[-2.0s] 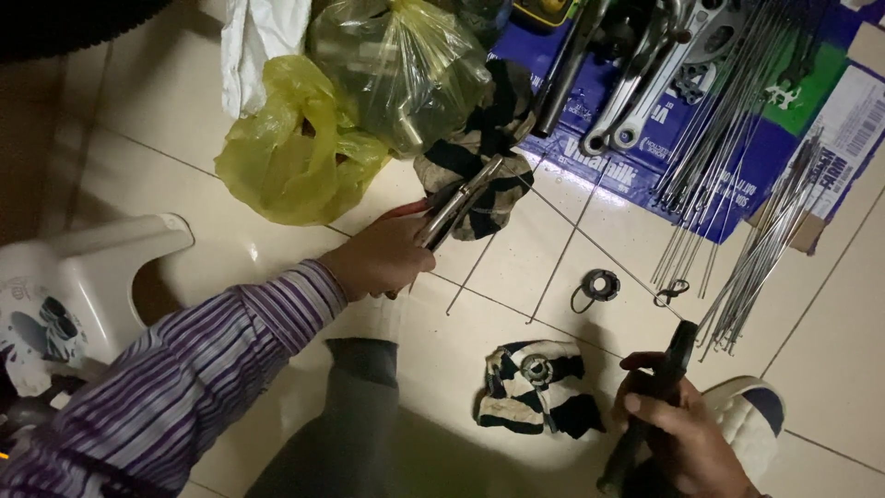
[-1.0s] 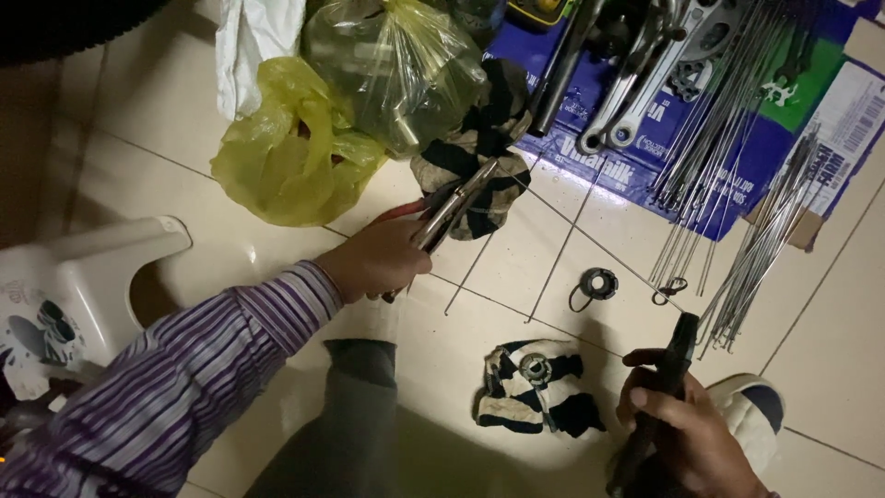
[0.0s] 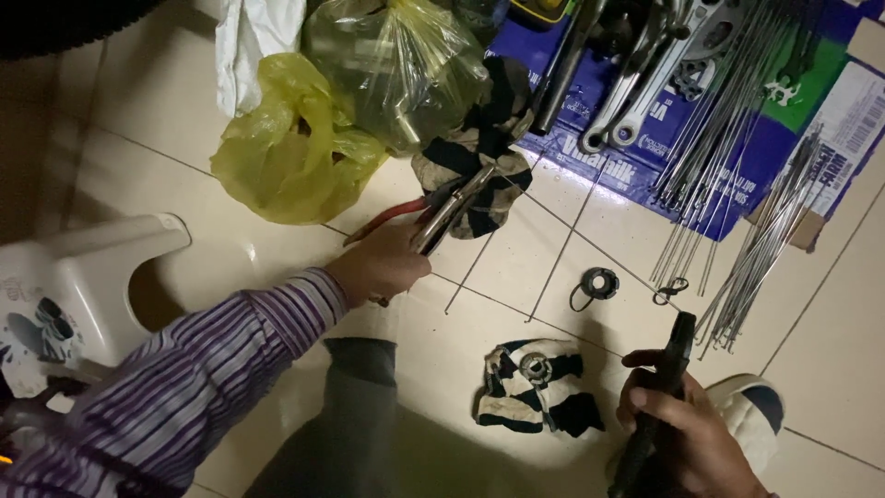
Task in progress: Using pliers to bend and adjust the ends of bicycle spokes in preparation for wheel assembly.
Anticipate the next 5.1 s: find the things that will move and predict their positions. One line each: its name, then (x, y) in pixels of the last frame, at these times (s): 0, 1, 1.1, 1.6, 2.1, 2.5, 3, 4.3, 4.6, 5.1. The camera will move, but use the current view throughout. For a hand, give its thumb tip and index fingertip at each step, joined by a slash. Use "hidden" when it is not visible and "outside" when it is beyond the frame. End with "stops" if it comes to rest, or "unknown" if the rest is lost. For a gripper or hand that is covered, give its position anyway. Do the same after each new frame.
silver locking pliers: (444, 216) (443, 212) (443, 213) (442, 211) (438, 205) (446, 209) (454, 227) (466, 215) stops
black locking pliers: (661, 387) (664, 386) (665, 388) (661, 386) (661, 384) (674, 389) (685, 385) (663, 383) (657, 397) (612, 402)
metal bicycle spoke: (589, 238) (592, 237) (592, 238) (587, 235) (583, 230) (596, 227) (583, 230) (625, 234) hidden hidden
left hand: (417, 267)/(434, 251) (428, 259)/(429, 253) (432, 261)/(429, 259) (436, 258)/(432, 249) (446, 254)/(446, 218) (453, 237)/(453, 256) (459, 263)/(440, 234) (646, 300)/(703, 240) (597, 492)/(614, 473) outside
right hand: (637, 394)/(625, 362) (638, 396)/(627, 359) (635, 397)/(625, 360) (633, 395)/(625, 357) (635, 395)/(628, 356) (642, 406)/(641, 350) (649, 392)/(657, 339) (661, 482)/(646, 427) outside/(637, 471) outside/(610, 495)

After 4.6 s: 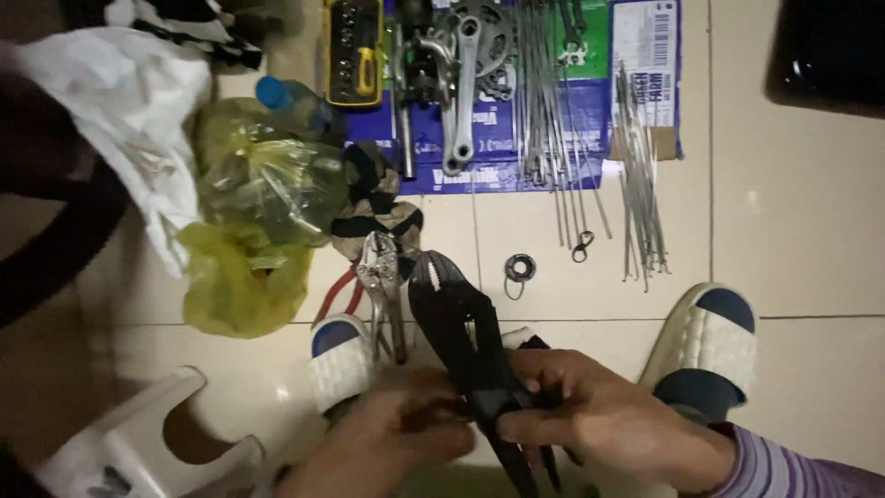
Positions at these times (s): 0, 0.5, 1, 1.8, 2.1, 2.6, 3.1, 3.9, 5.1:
black locking pliers: (473, 353) (437, 370) (389, 389) (375, 376) (370, 376) (378, 384) (324, 429) (347, 392) (362, 385)
left hand: (455, 443)/(480, 427) (487, 492)/(493, 467) outside/(463, 481) (371, 412)/(384, 419) (368, 399)/(391, 383) (378, 393)/(415, 383) (276, 308)/(297, 277) (297, 300)/(312, 281) (292, 298)/(313, 273)
right hand: (512, 432)/(483, 415) (470, 441)/(465, 442) (434, 459)/(437, 451) (426, 458)/(411, 410) (427, 454)/(419, 426) (432, 470)/(399, 428) outside/(357, 464) (376, 481)/(350, 456) (405, 476)/(391, 462)

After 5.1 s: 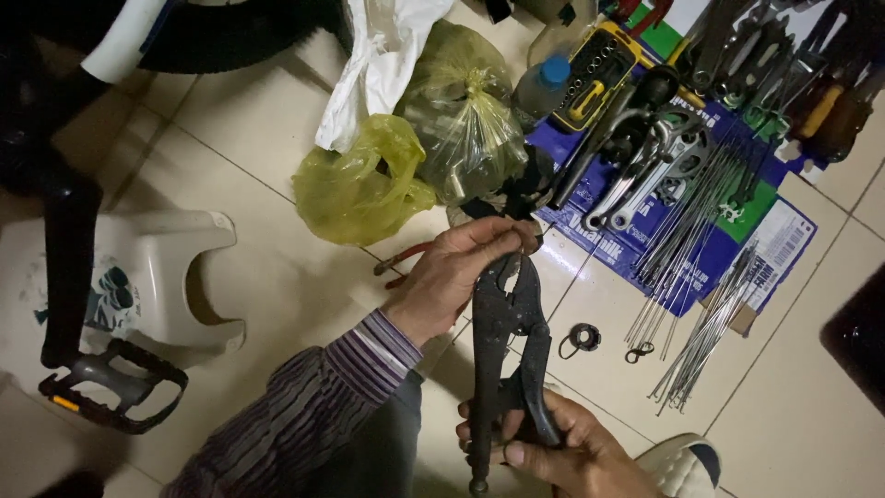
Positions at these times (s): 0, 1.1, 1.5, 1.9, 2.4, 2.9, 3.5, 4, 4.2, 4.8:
black locking pliers: (507, 351) (511, 345) (515, 345) (516, 344) (516, 343) (518, 343) (526, 341) (539, 351) (557, 350) (593, 363)
metal bicycle spoke: (510, 256) (511, 254) (511, 254) (512, 255) (512, 253) (513, 253) (513, 252) (518, 252) (525, 255) (543, 262)
left hand: (512, 240)/(533, 231) (513, 240)/(534, 237) (513, 242)/(534, 234) (511, 242)/(532, 237) (510, 242)/(530, 237) (509, 242)/(533, 234) (505, 243)/(530, 232) (479, 266)/(457, 275) (499, 289)/(449, 267) (466, 279)/(450, 236)
right hand: (512, 455)/(511, 436) (525, 447)/(504, 437) (524, 441)/(518, 434) (517, 420)/(495, 411) (518, 409)/(487, 392) (510, 402)/(486, 404) (512, 400)/(505, 411) (520, 422)/(525, 410) (542, 417)/(543, 363) (567, 411)/(589, 370)

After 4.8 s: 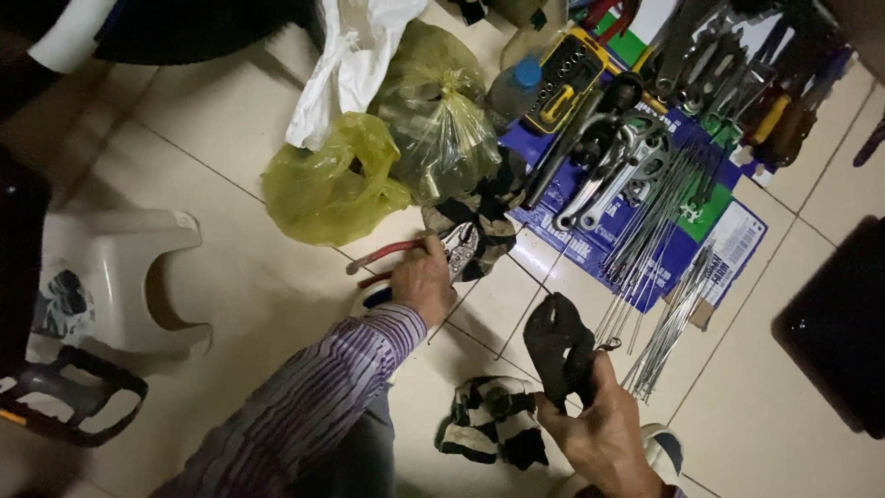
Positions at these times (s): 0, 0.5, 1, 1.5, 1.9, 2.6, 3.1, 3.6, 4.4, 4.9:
silver locking pliers: (454, 256) (474, 263) (493, 451) outside hidden hidden hidden outside outside outside
black locking pliers: (564, 360) outside outside outside outside outside outside outside outside outside
metal bicycle spoke: (516, 261) (537, 350) outside outside outside outside outside outside outside outside
left hand: (440, 279)/(424, 236) (478, 284)/(474, 262) (509, 444)/(563, 418) outside unknown
right hand: (539, 407)/(560, 366) outside/(551, 472) outside outside outside outside outside outside outside outside

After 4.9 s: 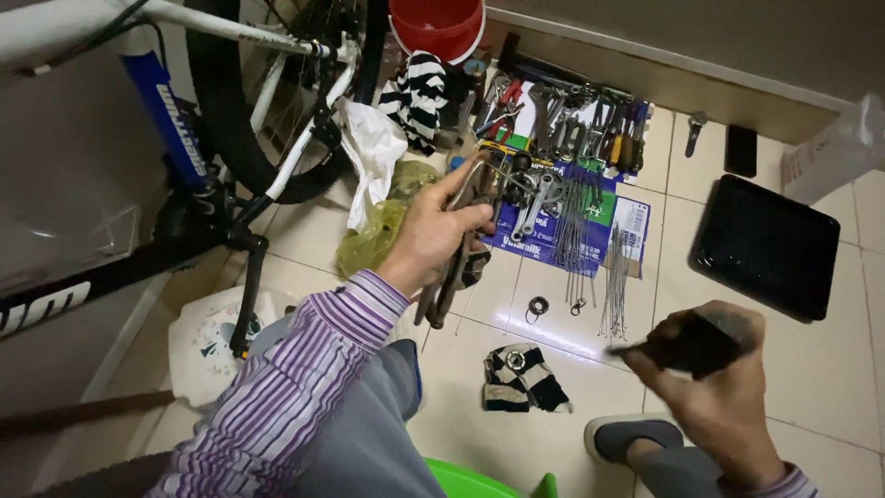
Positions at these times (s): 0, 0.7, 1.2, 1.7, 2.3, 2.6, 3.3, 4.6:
silver locking pliers: (463, 228) (453, 206) (475, 234) (466, 237) (418, 239) (470, 256) (443, 256) (463, 303)
black locking pliers: (687, 346) (587, 410) (570, 402) (656, 345) (571, 423) (562, 409) (675, 322) (609, 403)
metal bicycle spoke: (550, 256) (508, 307) (522, 290) (588, 222) (486, 330) (519, 305) (602, 210) (513, 328)
left hand: (483, 214)/(481, 152) (460, 232)/(496, 181) (471, 247)/(526, 215) (503, 227)/(490, 176) (429, 248)/(473, 243) (488, 261)/(526, 232) (475, 224)/(471, 196) (493, 277)/(497, 277)
right hand: (632, 367)/(701, 314) (588, 414)/(568, 385) (567, 435)/(574, 406) (633, 340)/(647, 315) (581, 416)/(567, 402) (572, 443)/(571, 421) (671, 327)/(674, 306) (607, 407)/(604, 394)

